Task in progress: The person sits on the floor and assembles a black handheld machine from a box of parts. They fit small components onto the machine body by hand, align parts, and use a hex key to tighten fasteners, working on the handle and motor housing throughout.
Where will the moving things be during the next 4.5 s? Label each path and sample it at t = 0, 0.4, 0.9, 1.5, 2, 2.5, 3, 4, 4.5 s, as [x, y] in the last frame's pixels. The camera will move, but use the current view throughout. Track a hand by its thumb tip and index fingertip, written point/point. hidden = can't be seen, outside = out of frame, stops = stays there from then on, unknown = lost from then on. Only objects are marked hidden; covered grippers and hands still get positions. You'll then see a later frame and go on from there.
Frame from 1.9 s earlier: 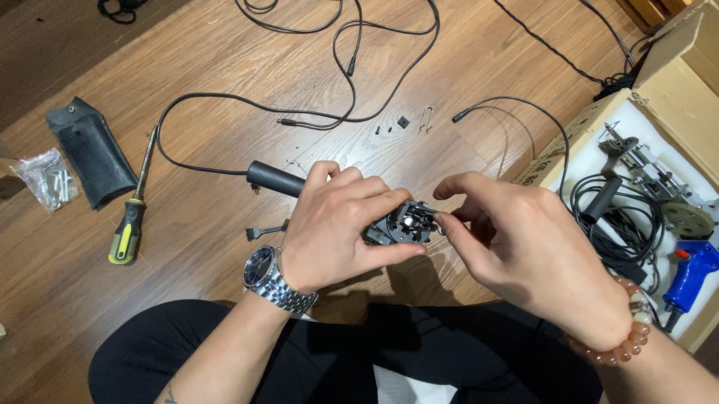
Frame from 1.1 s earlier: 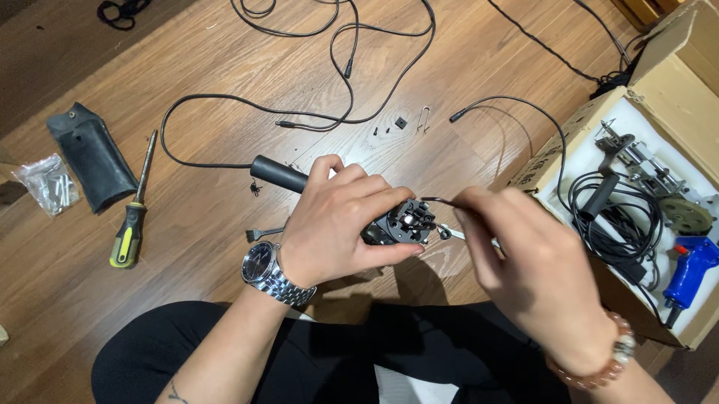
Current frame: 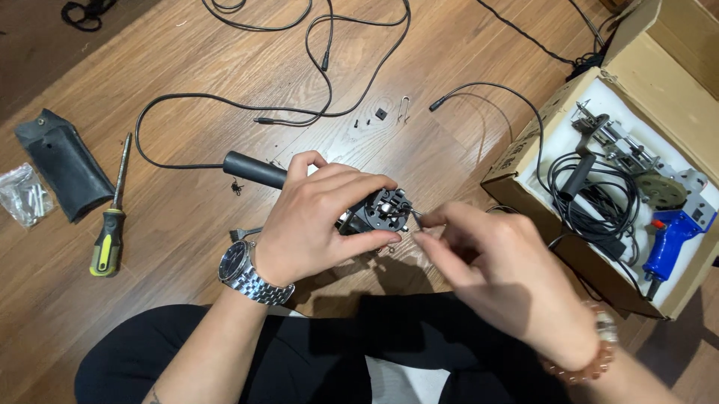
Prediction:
black handheld machine with blue grip: [357, 206] [358, 209] [359, 209] [357, 213] [356, 212] [358, 211] [360, 213] [371, 219] [373, 222]
small L-shaped hex key: [415, 214] [390, 237] [433, 216] [420, 197] [412, 204] [409, 204] [410, 211] stops
left hand: [401, 241]/[390, 187] [392, 238]/[391, 190] [400, 243]/[392, 188] [407, 242]/[392, 188] [411, 238]/[398, 185] [411, 236]/[395, 183] [412, 235]/[397, 186] [414, 219]/[410, 210] [414, 215]/[407, 214]
right hand: [417, 243]/[427, 245] [393, 243]/[419, 214] [422, 233]/[438, 198] [411, 217]/[429, 183] [415, 214]/[422, 192] [414, 221]/[414, 196] [427, 225]/[404, 197] [423, 231]/[396, 191] [417, 219]/[459, 221]

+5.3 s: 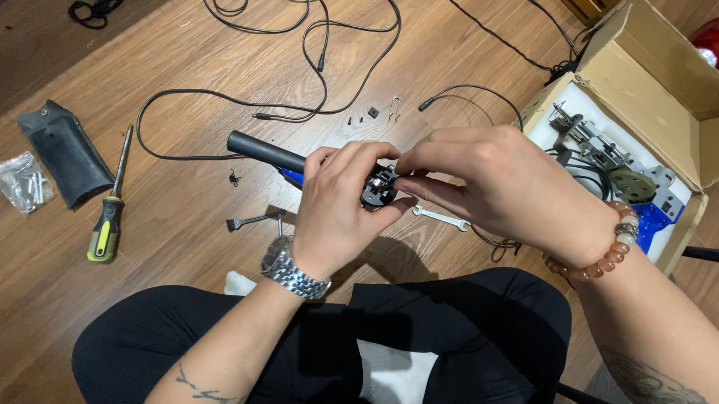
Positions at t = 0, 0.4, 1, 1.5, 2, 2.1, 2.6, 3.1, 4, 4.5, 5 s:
black handheld machine with blue grip: [366, 185] [360, 184] [358, 182] [357, 181] [355, 182] [354, 183] [353, 183] [352, 185] [353, 186] [359, 180] [374, 165]
left hand: [412, 200]/[397, 160] [400, 196]/[384, 163] [400, 202]/[387, 169] [404, 200]/[388, 167] [404, 201]/[385, 169] [405, 202]/[384, 168] [402, 204]/[385, 165] [393, 211]/[381, 168] [394, 209]/[383, 170] [387, 217]/[395, 160] [400, 200]/[394, 149]
right hand: [402, 192]/[402, 178] [386, 173]/[389, 159] [409, 172]/[402, 157] [410, 192]/[416, 189] [408, 191]/[407, 179] [406, 191]/[407, 181] [405, 187]/[428, 187] [397, 185]/[419, 190] [398, 186]/[423, 213] [455, 162]/[450, 147] [394, 136]/[394, 139]

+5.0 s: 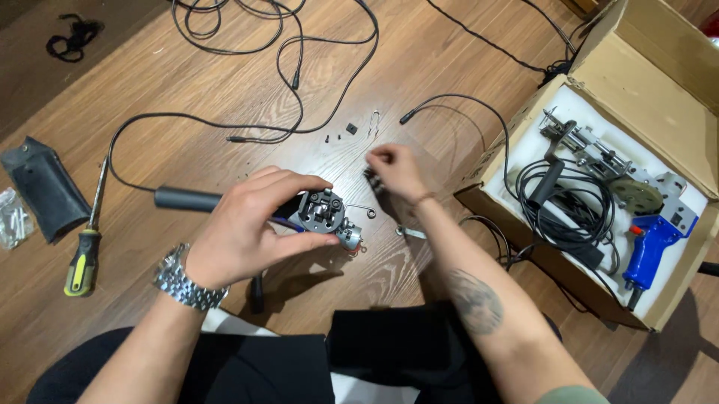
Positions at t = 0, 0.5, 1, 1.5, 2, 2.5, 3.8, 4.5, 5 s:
black handheld machine with blue grip: [303, 210] [289, 211] [285, 243] [287, 220] [287, 208] [284, 208] [256, 211] stops
small L-shaped hex key: hidden hidden hidden hidden hidden hidden [355, 217] [317, 217] [300, 217]
small black screw: [339, 136] [336, 135] [364, 141] [360, 227] [330, 214] [312, 215] [327, 223] [328, 216] [330, 214]
left hand: [335, 247]/[327, 190] [328, 243]/[314, 189] [324, 271]/[305, 219] [322, 255]/[306, 190] [319, 235]/[311, 172] [318, 238]/[306, 175] [328, 226]/[310, 220] [319, 226]/[309, 219] [319, 227]/[311, 219]
right hand: [367, 155]/[368, 157] [335, 137]/[335, 139] [359, 145]/[360, 142] [351, 240]/[351, 226] [324, 224]/[318, 214] [303, 221]/[296, 214] [347, 230]/[348, 212] [329, 218]/[328, 212] [306, 223]/[306, 213]

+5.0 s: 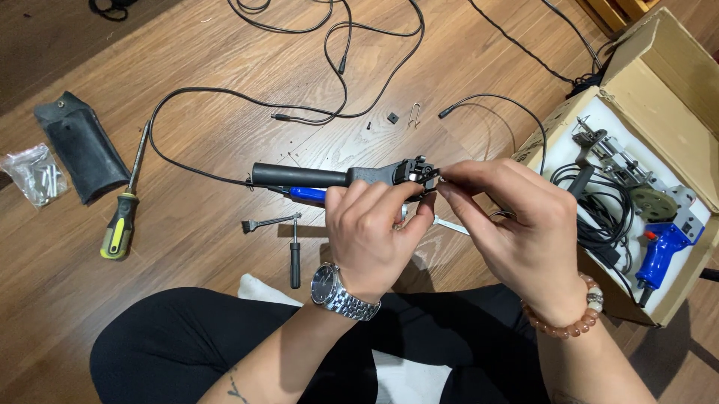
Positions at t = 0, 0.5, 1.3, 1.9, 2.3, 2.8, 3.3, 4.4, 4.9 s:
black handheld machine with blue grip: [367, 176] [364, 177] [362, 179] [362, 178] [361, 178] [361, 177] [360, 176] [358, 181] [366, 193]
left hand: [427, 198]/[421, 189] [424, 199]/[418, 190] [424, 195]/[420, 191] [426, 198]/[425, 189] [427, 192]/[422, 189] [426, 193]/[422, 190] [423, 195]/[418, 188] [435, 199]/[428, 187] [441, 193]/[436, 190]
right hand: [443, 188]/[446, 178] [433, 184]/[432, 164] [447, 189]/[448, 170] [443, 201]/[443, 186] [446, 191]/[438, 155] [447, 194]/[448, 188] [436, 187]/[438, 180] [440, 184]/[437, 169] [452, 194]/[454, 196]

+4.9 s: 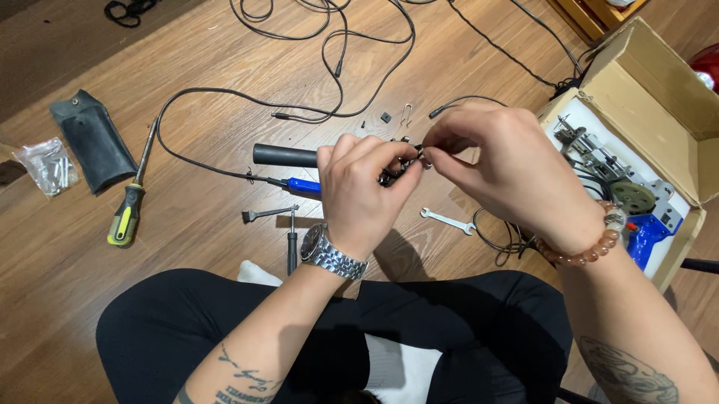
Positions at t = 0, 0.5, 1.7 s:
right hand: [427, 155]/[429, 157] [413, 158]/[429, 161] [412, 151]/[426, 154]

